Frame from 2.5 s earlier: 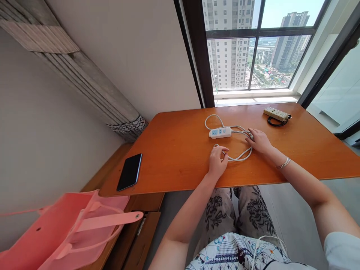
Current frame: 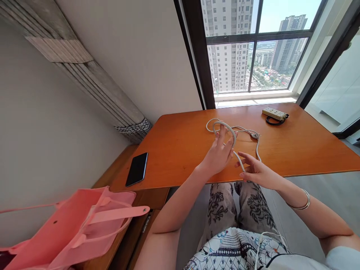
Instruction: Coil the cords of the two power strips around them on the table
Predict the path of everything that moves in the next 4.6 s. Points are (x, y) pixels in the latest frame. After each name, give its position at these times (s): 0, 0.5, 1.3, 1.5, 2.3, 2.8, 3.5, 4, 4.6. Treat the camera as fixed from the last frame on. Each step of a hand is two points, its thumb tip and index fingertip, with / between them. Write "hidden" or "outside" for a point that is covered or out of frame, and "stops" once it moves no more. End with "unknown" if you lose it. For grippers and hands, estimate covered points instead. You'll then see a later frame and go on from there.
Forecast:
white power strip with white cord: (229, 144) (229, 173) (228, 179) (226, 174) (226, 183) (226, 187) (229, 179) (231, 183) (226, 173)
left hand: (230, 149)/(238, 130) (239, 154)/(247, 143) (241, 155)/(238, 155) (238, 154)/(237, 155) (223, 144)/(228, 155) (225, 147)/(224, 155) (224, 143)/(225, 159) (225, 141)/(226, 152) (194, 132)/(198, 148)
right hand: (238, 175)/(233, 153) (245, 161)/(237, 159) (241, 136)/(237, 139) (238, 137)/(235, 139) (251, 134)/(247, 142) (253, 133)/(248, 138) (251, 136)/(245, 134) (251, 136)/(245, 136) (244, 157)/(241, 145)

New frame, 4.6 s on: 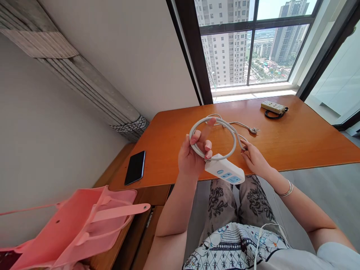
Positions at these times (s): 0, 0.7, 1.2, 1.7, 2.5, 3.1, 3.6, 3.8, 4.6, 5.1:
white power strip with white cord: (224, 170) (217, 159) (216, 155) (212, 146) (220, 162) (221, 189) (222, 188) (225, 188) (223, 186) (226, 183)
left hand: (189, 129)/(193, 146) (203, 136)/(203, 153) (192, 145)/(202, 151) (217, 166)/(222, 162) (221, 147)/(220, 156) (213, 137)/(215, 156) (218, 140)/(218, 158) (219, 138)/(218, 158) (218, 140)/(218, 156) (220, 148)/(220, 157)
right hand: (243, 153)/(239, 141) (238, 160)/(231, 153) (236, 172)/(224, 156) (227, 177)/(230, 159) (238, 162)/(230, 158) (236, 143)/(236, 147) (241, 140)/(249, 153) (242, 134)/(241, 151) (238, 141)/(233, 139) (238, 141)/(233, 143)

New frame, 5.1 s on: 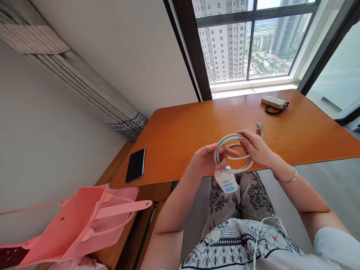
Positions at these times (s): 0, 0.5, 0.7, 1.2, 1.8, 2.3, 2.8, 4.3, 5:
white power strip with white cord: (226, 179) (228, 182) (227, 181) (224, 175) (213, 153) (218, 154) (220, 160) (222, 158) (205, 143)
left hand: (219, 144)/(219, 153) (221, 137)/(225, 151) (224, 137)/(225, 152) (199, 129)/(201, 147) (155, 124)/(169, 137) (184, 123)/(196, 140) (220, 137)/(220, 154) (154, 126)/(171, 140) (141, 129)/(170, 138)
right hand: (238, 137)/(233, 139) (235, 141)/(232, 142) (235, 141)/(231, 141) (247, 144)/(235, 147) (252, 142)/(248, 137) (228, 174)/(223, 174) (216, 155)/(217, 155) (244, 145)/(241, 134) (241, 170)/(228, 171)

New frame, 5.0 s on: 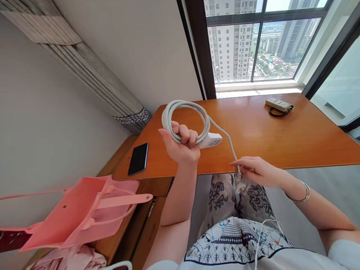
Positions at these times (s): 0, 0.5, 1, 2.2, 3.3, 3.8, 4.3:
white power strip with white cord: (210, 140) (218, 144) (227, 148) (233, 160) (231, 158) (228, 157) (226, 171)
left hand: (150, 123)/(177, 134) (185, 125)/(198, 135) (223, 139)/(223, 146) (223, 133)/(224, 150) (232, 134)/(226, 138) (220, 134)/(224, 131) (203, 121)/(205, 121)
right hand: (243, 170)/(230, 169) (217, 183)/(219, 177) (216, 144)/(221, 142) (239, 126)/(235, 122) (234, 137)/(237, 132) (242, 148)/(237, 145) (228, 179)/(228, 150)

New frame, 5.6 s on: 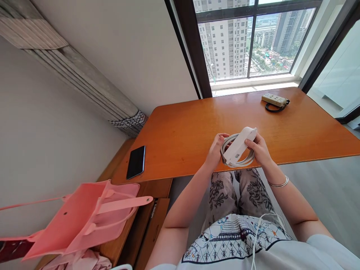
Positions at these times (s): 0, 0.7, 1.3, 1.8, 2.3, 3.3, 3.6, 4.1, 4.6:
white power strip with white cord: (240, 145) (241, 146) (242, 144) (250, 137) (268, 134) (300, 128) (298, 129) (300, 131) (301, 131)
left hand: (225, 134)/(228, 137) (236, 142)/(233, 133) (241, 144)/(239, 135) (234, 134)/(233, 129) (234, 140)/(235, 138) (234, 143)/(236, 141) stops
right hand: (244, 140)/(244, 136) (245, 138)/(247, 140) (242, 139)/(245, 135) (252, 132)/(256, 129) unknown

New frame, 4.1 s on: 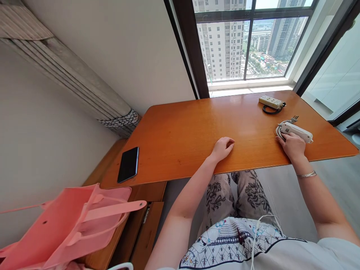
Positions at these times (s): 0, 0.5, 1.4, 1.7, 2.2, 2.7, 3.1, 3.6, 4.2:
left hand: (233, 144)/(234, 144) (233, 145)/(235, 144) (231, 143)/(233, 142) (224, 139)/(227, 136) (219, 135)/(220, 131) (218, 135)/(219, 131) (219, 136)/(221, 133) stops
right hand: (278, 137)/(281, 136) (276, 134)/(280, 134) (240, 137)/(239, 137) (233, 132)/(231, 132) (235, 135)/(233, 134) stops

